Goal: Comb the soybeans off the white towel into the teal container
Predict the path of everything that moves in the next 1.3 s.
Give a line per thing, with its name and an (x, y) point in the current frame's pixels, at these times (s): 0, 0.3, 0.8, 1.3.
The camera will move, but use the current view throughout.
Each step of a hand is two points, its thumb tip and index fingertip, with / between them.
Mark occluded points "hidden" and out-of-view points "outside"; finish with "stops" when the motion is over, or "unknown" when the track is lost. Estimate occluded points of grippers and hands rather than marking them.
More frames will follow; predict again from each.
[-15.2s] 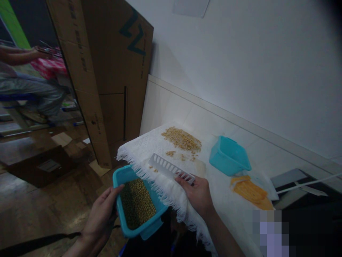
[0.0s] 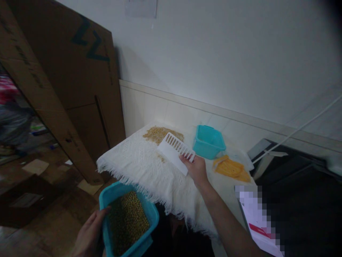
white plastic comb: (175, 152) (177, 152) (170, 156) (164, 155)
right hand: (180, 155)/(180, 158) (179, 155)/(179, 158) (172, 160)/(173, 163) (168, 163)/(167, 165)

